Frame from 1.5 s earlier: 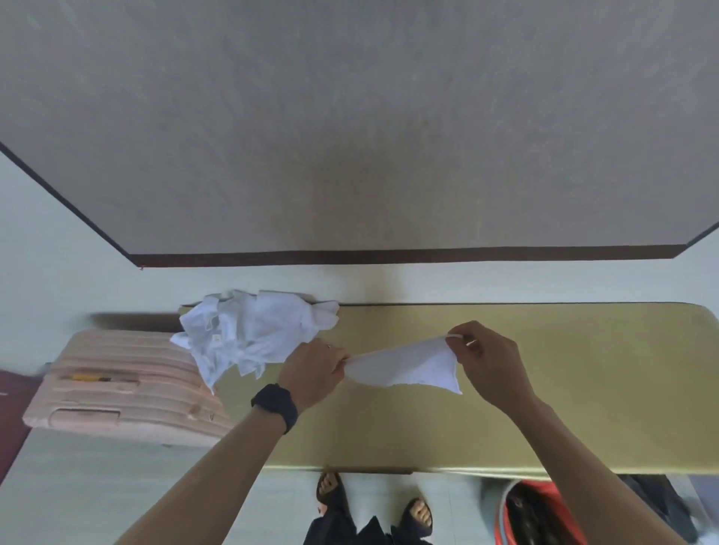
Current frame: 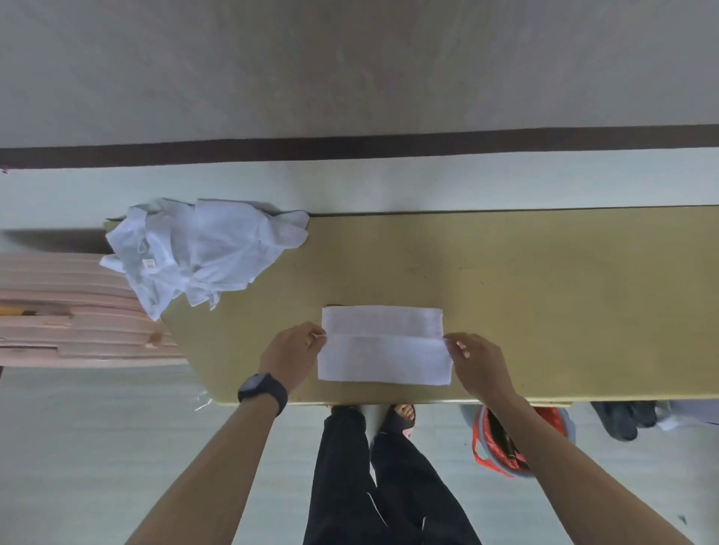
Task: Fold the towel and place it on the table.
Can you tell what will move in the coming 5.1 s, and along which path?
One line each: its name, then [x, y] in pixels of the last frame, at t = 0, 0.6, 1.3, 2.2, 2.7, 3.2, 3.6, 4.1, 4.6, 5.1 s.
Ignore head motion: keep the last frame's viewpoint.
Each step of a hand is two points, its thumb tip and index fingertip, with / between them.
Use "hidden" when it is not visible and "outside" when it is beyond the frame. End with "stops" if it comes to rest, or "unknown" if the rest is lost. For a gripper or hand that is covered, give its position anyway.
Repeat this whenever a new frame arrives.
white towel: [383, 346] [382, 337] [389, 334] [383, 319] [388, 348] [390, 335] [392, 320] [391, 316] stops
left hand: [322, 335]/[323, 335] [322, 307]/[325, 306] [353, 330]/[354, 314] [361, 370]/[367, 347] [343, 406]/[363, 388] [365, 363]/[362, 362] [370, 300]/[366, 300] [369, 288]/[366, 289] [366, 284]/[364, 283] [380, 321]/[385, 291]
right hand: [450, 342]/[443, 340] [442, 312]/[433, 308] [430, 329]/[433, 316] [407, 373]/[402, 354] [418, 408]/[408, 393] [423, 372]/[416, 372] [423, 304]/[419, 305] [424, 290]/[420, 291] [419, 284]/[421, 290] [401, 336]/[409, 307]

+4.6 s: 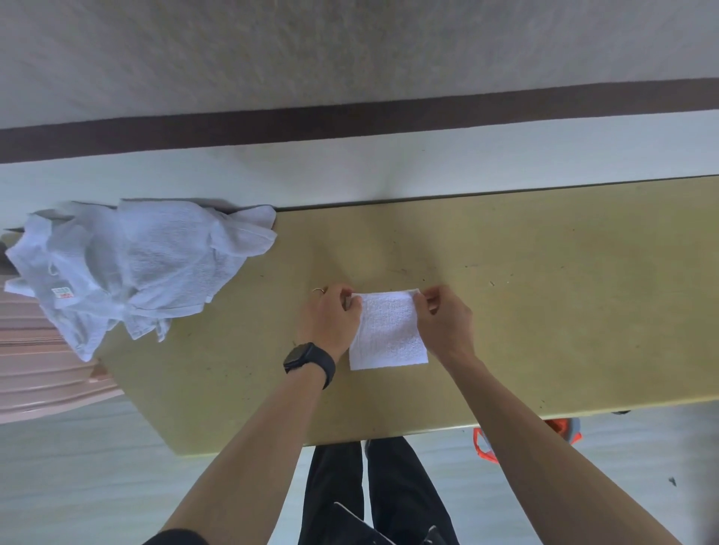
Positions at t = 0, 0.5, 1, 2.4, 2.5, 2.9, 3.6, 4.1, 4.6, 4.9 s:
white towel: [388, 330] [386, 328] [391, 331] hidden hidden hidden hidden hidden outside outside
left hand: [354, 296]/[351, 293] [375, 339]/[378, 301] [366, 327]/[349, 325] unknown
right hand: [419, 292]/[421, 297] [401, 356]/[408, 319] [407, 318]/[429, 314] unknown

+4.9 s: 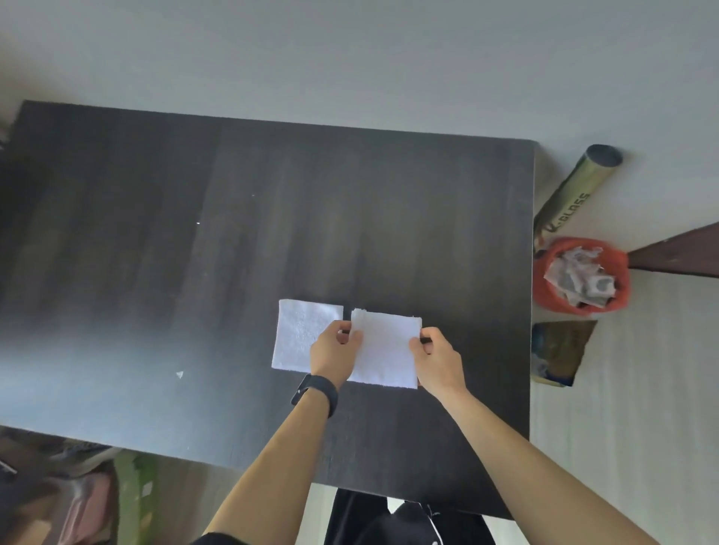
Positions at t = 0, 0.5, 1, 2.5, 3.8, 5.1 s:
left hand: [356, 328]/[354, 326] [363, 331]/[350, 312] [372, 359]/[370, 322] unknown
right hand: [417, 337]/[414, 339] [419, 340]/[431, 334] [404, 356]/[413, 323] unknown

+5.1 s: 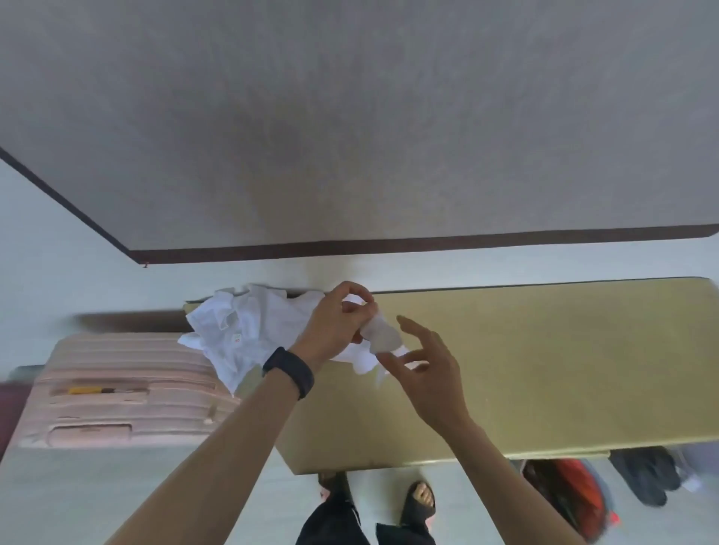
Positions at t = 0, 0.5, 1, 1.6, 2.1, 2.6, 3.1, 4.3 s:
white towel with label: [381, 336] [455, 384] [484, 389] [489, 377] [475, 381] [459, 402] [448, 403] [425, 377]
left hand: [376, 302]/[371, 301] [445, 344]/[432, 343] [466, 347]/[469, 341] [425, 350]/[420, 352] [406, 347]/[398, 349] [393, 380]/[391, 379] [400, 360]/[389, 364] [380, 398]/[373, 403]
right hand: [382, 354]/[394, 323] [464, 364]/[459, 365] [522, 335]/[506, 327] [530, 342]/[529, 350] [552, 349]/[532, 346] [532, 385]/[519, 386] [502, 354]/[496, 356] [477, 389]/[479, 393]

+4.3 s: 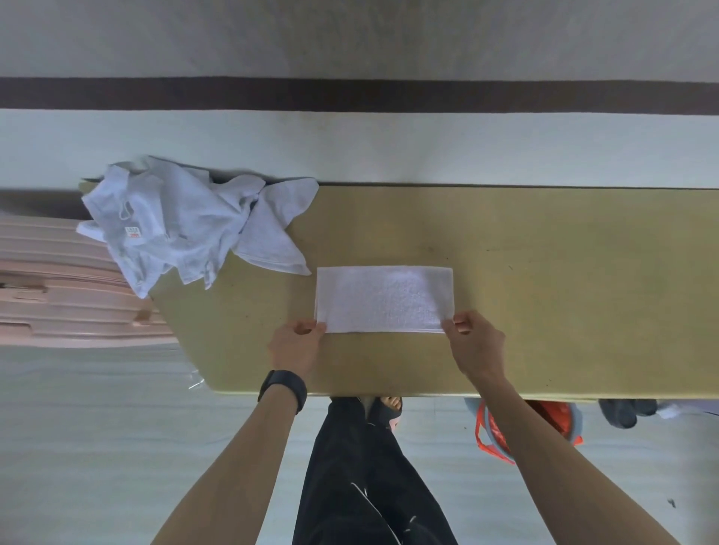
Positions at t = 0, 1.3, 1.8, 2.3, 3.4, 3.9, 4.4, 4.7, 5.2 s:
white towel with label: [384, 299] [383, 302] [392, 300] [391, 322] [399, 311] [398, 305] [406, 301] [399, 300] [396, 298]
left hand: [323, 320]/[316, 324] [357, 298]/[347, 268] [377, 305]/[390, 284] [353, 390]/[366, 376] [378, 273]/[377, 278] [375, 264]/[376, 268] [395, 301]/[397, 277] [387, 306]/[389, 270] [375, 293]/[354, 271]
right hand: [448, 319]/[450, 324] [405, 303]/[423, 284] [414, 358]/[420, 340] [416, 391]/[406, 382] [429, 292]/[429, 294] [425, 275]/[421, 280] [425, 298]/[426, 287] [415, 313]/[421, 283] [414, 300]/[433, 281]

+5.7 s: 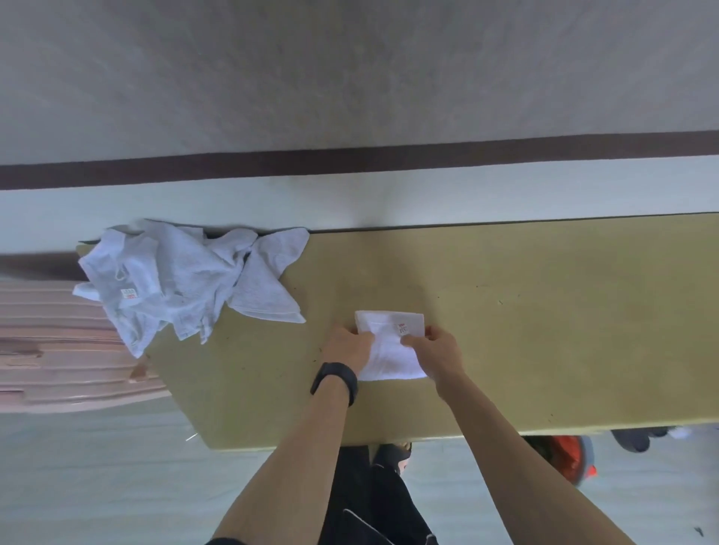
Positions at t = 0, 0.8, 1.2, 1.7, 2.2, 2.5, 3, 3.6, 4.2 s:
white towel with label: [390, 345] outside hidden hidden hidden hidden hidden hidden hidden
left hand: [369, 336]/[366, 336] outside unknown
right hand: [405, 341]/[409, 337] outside unknown

